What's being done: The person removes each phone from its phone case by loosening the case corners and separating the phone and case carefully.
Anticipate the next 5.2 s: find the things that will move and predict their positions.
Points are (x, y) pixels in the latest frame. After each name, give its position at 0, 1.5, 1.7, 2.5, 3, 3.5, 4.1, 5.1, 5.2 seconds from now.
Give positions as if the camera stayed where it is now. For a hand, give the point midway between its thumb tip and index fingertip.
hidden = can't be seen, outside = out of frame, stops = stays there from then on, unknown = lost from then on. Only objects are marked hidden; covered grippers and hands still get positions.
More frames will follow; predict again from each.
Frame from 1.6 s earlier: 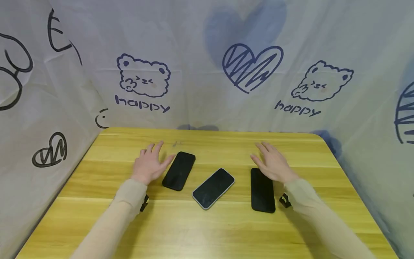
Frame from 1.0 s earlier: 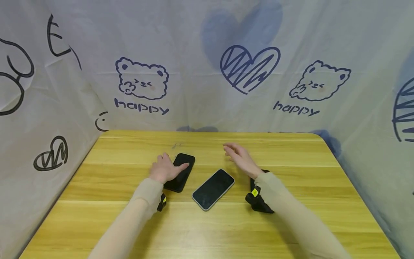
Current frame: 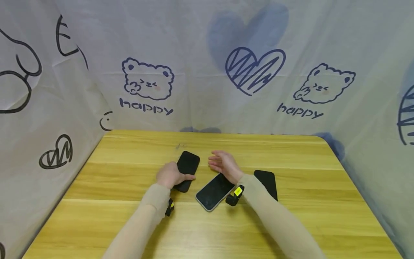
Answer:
black smartphone: (186, 170) (197, 157) (202, 158) (206, 159) (206, 159) (205, 160) (204, 161) (207, 165) (208, 166)
black phone case: (186, 171) (197, 158) (202, 158) (206, 160) (206, 160) (205, 160) (204, 162) (207, 165) (208, 166)
left hand: (186, 173) (197, 160) (200, 160) (204, 163) (206, 164) (204, 163) (201, 165) (203, 169) (205, 170)
right hand: (212, 151) (214, 142) (214, 141) (216, 145) (217, 145) (216, 146) (214, 146) (218, 147) (218, 146)

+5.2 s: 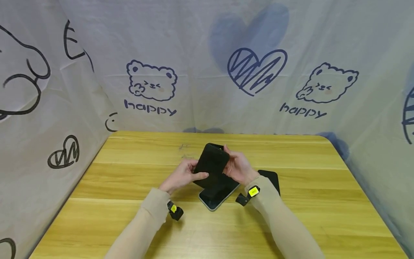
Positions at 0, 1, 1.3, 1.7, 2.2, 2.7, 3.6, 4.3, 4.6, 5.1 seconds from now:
black smartphone: (211, 165) (208, 164) (208, 166) (208, 166) (198, 153) (194, 146) (191, 149) stops
black phone case: (211, 165) (208, 164) (208, 166) (208, 166) (198, 154) (194, 147) stops
left hand: (207, 170) (205, 161) (205, 164) (204, 163) (196, 152) (192, 144) (191, 148) stops
right hand: (220, 146) (216, 144) (213, 145) (215, 145) (216, 146) (210, 152) (208, 153) (207, 152) (208, 152) (210, 153)

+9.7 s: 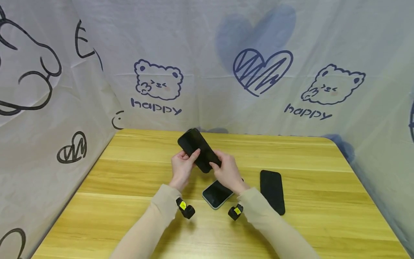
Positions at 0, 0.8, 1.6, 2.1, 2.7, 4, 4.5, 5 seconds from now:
black smartphone: (201, 150) (215, 147) (222, 147) (212, 150) (204, 148) (193, 151) stops
black phone case: (200, 150) (196, 153) (182, 171) (180, 190) (180, 195) stops
left hand: (198, 147) (193, 148) (176, 162) (176, 179) (174, 188) stops
right hand: (207, 156) (216, 155) (221, 153) (211, 154) (202, 152) (194, 154) stops

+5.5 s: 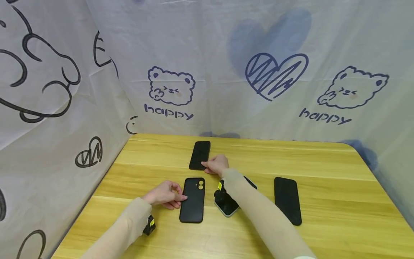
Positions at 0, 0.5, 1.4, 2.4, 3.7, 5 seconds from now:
smartphone with pale blue case: (229, 203) (229, 203) (229, 203) (229, 203) (240, 197) (240, 193)
left hand: (184, 194) (185, 194) (183, 188) (224, 182) (231, 199) (231, 188)
right hand: (202, 162) (205, 163) (211, 159) (243, 163) (254, 170) (259, 168)

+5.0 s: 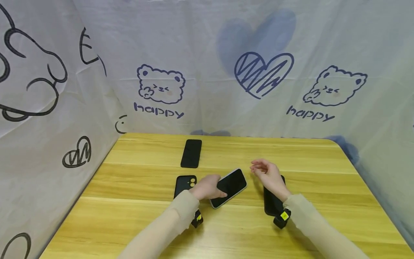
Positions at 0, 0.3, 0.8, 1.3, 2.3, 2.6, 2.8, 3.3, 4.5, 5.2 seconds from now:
smartphone with pale blue case: (229, 188) (227, 184) (228, 166) (231, 162) (229, 164) stops
left hand: (222, 184) (219, 177) (221, 165) (226, 166) (224, 168) (224, 169) stops
right hand: (249, 164) (249, 163) (249, 155) (246, 145) (238, 148) (238, 148) (237, 148) (237, 150) (240, 151) (240, 147)

